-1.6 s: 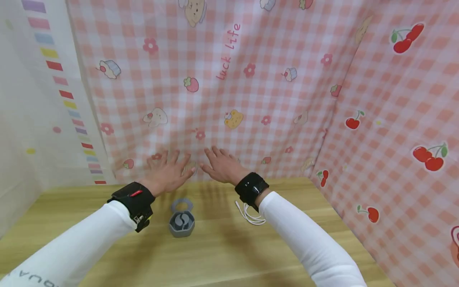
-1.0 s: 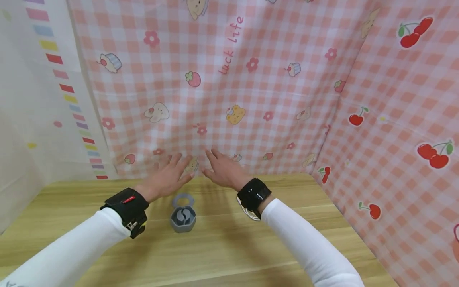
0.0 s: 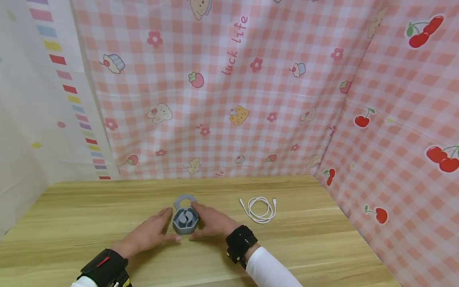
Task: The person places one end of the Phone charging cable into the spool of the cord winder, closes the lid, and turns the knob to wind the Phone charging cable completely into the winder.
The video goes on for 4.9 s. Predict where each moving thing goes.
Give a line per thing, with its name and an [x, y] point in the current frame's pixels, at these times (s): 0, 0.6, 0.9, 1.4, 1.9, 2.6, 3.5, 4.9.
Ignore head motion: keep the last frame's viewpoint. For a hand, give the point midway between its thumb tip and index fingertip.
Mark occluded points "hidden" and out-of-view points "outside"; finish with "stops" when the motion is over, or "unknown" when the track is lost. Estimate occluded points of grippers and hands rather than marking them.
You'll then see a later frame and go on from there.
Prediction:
gray hexagonal cord winder: [186, 219] [186, 218] [194, 219] [201, 224] [197, 228] [204, 249] [204, 239] [198, 231]
left hand: [178, 219] [185, 219] [193, 219] [188, 215] [192, 221] [203, 238] [198, 229] [194, 224]
right hand: [191, 215] [190, 216] [197, 217] [205, 220] [201, 224] [210, 239] [210, 239] [205, 225]

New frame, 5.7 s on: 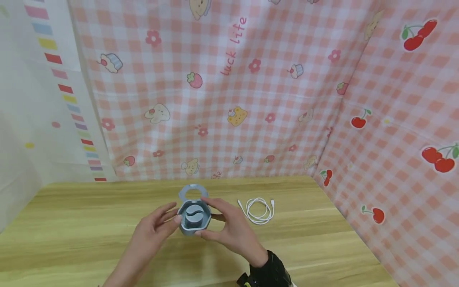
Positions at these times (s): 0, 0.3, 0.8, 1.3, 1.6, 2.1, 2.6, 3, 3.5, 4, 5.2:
gray hexagonal cord winder: [194, 215] [184, 212] [179, 218] [179, 223] stops
white phone charging cable: [257, 210] [257, 210] [257, 210] [257, 210] [257, 210] [257, 210] [257, 210] [257, 210] [257, 211] [255, 212] [237, 260]
left hand: [184, 207] [183, 212] [175, 220] [176, 229] [176, 218] [218, 214] [233, 206] [240, 205] [240, 206] [239, 207] [212, 243]
right hand: [198, 213] [189, 209] [181, 220] [182, 225] [185, 222] [232, 203] [267, 203] [268, 208] [266, 209] [264, 213] [255, 251]

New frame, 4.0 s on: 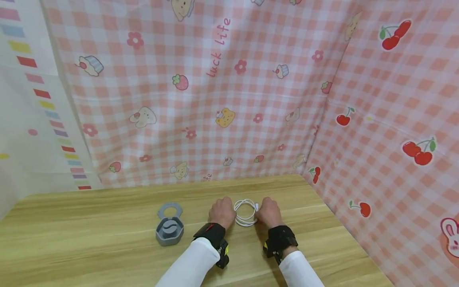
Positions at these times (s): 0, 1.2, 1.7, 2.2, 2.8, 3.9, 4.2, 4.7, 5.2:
white phone charging cable: [245, 213] [226, 263] [221, 270] [216, 279] [208, 265] [204, 253] [195, 246] [192, 238] [195, 250]
left hand: [230, 209] [203, 247] unknown
right hand: [255, 213] [247, 252] unknown

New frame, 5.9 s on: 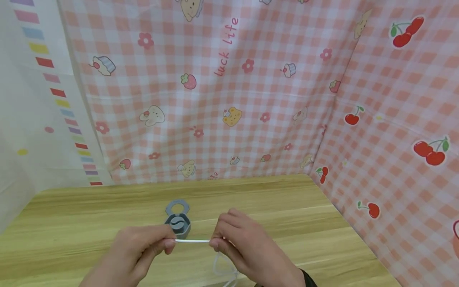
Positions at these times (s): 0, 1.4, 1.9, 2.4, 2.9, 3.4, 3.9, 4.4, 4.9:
white phone charging cable: [196, 241] [189, 230] [200, 253] [196, 249] [199, 236] [200, 248] [200, 262] [194, 253] [200, 260]
left hand: [173, 241] [152, 230] [199, 260] [172, 251] [155, 238] [155, 256] [191, 264] [166, 258] [197, 261]
right hand: [214, 240] [223, 235] [205, 252] [221, 249] [240, 237] [239, 238] [210, 257] [225, 249] [206, 260]

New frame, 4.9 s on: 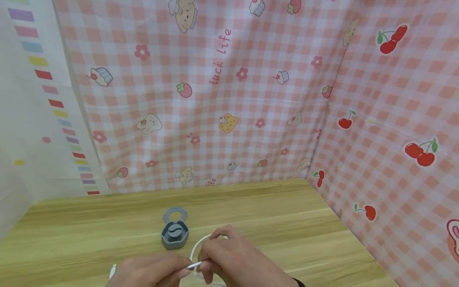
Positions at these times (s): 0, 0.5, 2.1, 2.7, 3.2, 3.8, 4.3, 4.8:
white phone charging cable: [195, 264] [187, 256] [191, 253] [196, 258] [182, 245] [190, 265] [171, 245] [193, 256]
left hand: [192, 265] [153, 262] unknown
right hand: [201, 264] [218, 251] [227, 244] [217, 256] [228, 246] [206, 260] [226, 247] [217, 254]

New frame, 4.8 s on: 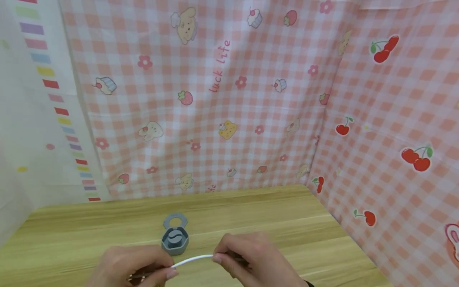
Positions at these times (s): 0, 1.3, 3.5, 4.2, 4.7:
white phone charging cable: [192, 258] [200, 280] [199, 282] [198, 273] [194, 281]
left hand: [172, 266] [195, 278] unknown
right hand: [216, 257] [205, 283] [204, 275] [209, 270] [205, 276]

